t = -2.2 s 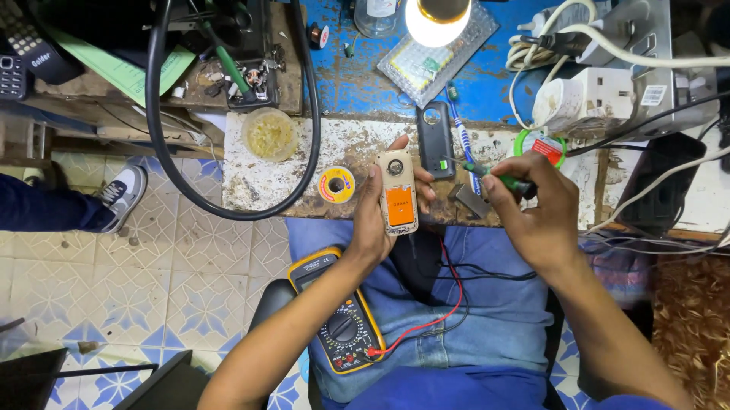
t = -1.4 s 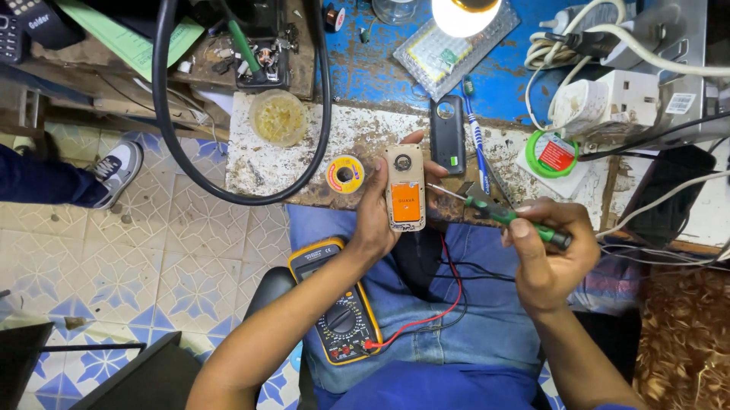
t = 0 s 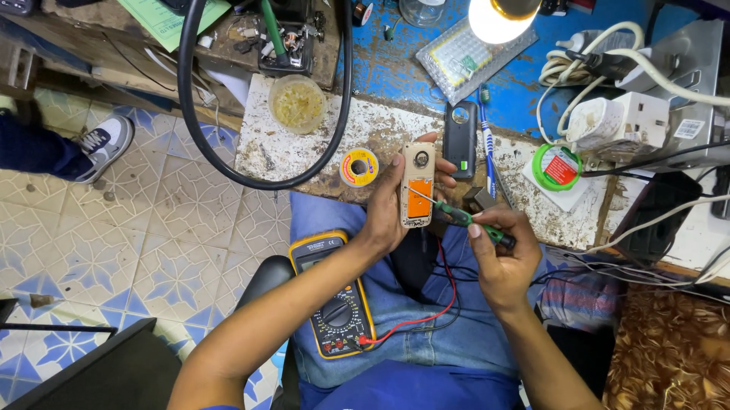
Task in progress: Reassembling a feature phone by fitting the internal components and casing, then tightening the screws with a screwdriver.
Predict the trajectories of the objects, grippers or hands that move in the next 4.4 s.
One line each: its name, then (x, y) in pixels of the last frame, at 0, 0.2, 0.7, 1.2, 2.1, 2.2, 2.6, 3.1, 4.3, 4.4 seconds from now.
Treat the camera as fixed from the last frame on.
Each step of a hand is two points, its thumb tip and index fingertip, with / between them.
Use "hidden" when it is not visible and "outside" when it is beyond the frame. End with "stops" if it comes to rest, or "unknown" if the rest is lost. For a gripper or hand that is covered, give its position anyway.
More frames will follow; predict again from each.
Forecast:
feature phone with orange battery: (417, 184) (418, 185) (420, 187) (414, 189) (410, 188) (411, 190) (412, 190) (411, 188) (429, 201) (432, 203)
green-handled screwdriver: (461, 216) (461, 218) (462, 214) (436, 201) (444, 194) (433, 198) (432, 195) (427, 195) (515, 156) (515, 156)
left hand: (398, 156)/(434, 135) (398, 157)/(433, 134) (403, 159)/(426, 130) (399, 158)/(423, 127) (394, 160)/(413, 128) (395, 159)/(414, 128) (396, 158)/(414, 127) (394, 159)/(412, 128) (429, 176)/(426, 162) (428, 181)/(429, 162)
right hand: (477, 220)/(479, 216) (473, 222)/(475, 219) (470, 221)/(471, 213) (430, 206)/(447, 188) (425, 209)/(454, 191) (430, 208)/(440, 184) (430, 206)/(450, 197) (412, 206)/(442, 186) (520, 187)/(519, 166) (493, 208)/(486, 192)

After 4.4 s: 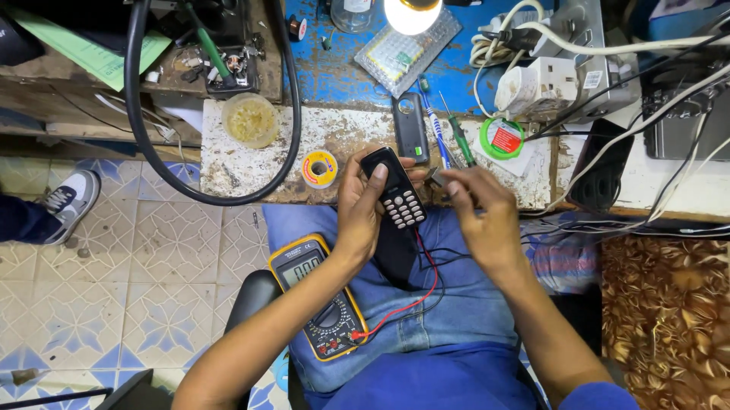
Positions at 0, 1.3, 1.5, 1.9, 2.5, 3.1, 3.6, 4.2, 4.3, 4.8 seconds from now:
feature phone with orange battery: (392, 188) (426, 185) (433, 190) (439, 194) (439, 194) (433, 198) (415, 192) (407, 197) stops
left hand: (384, 167)/(383, 151) (410, 193)/(415, 165) (434, 209)/(423, 178) (453, 227)/(431, 194) (453, 232)/(430, 190) (441, 211)/(427, 187) (418, 205)/(407, 180) (390, 201)/(402, 176) stops
right hand: (450, 183)/(441, 170) (443, 199)/(434, 190) (443, 196)/(423, 185) (457, 192)/(430, 219) (463, 190)/(415, 197) (451, 189)/(407, 191) (422, 209)/(402, 194) (401, 262)/(401, 195) (400, 262)/(399, 196) (395, 260)/(397, 197)

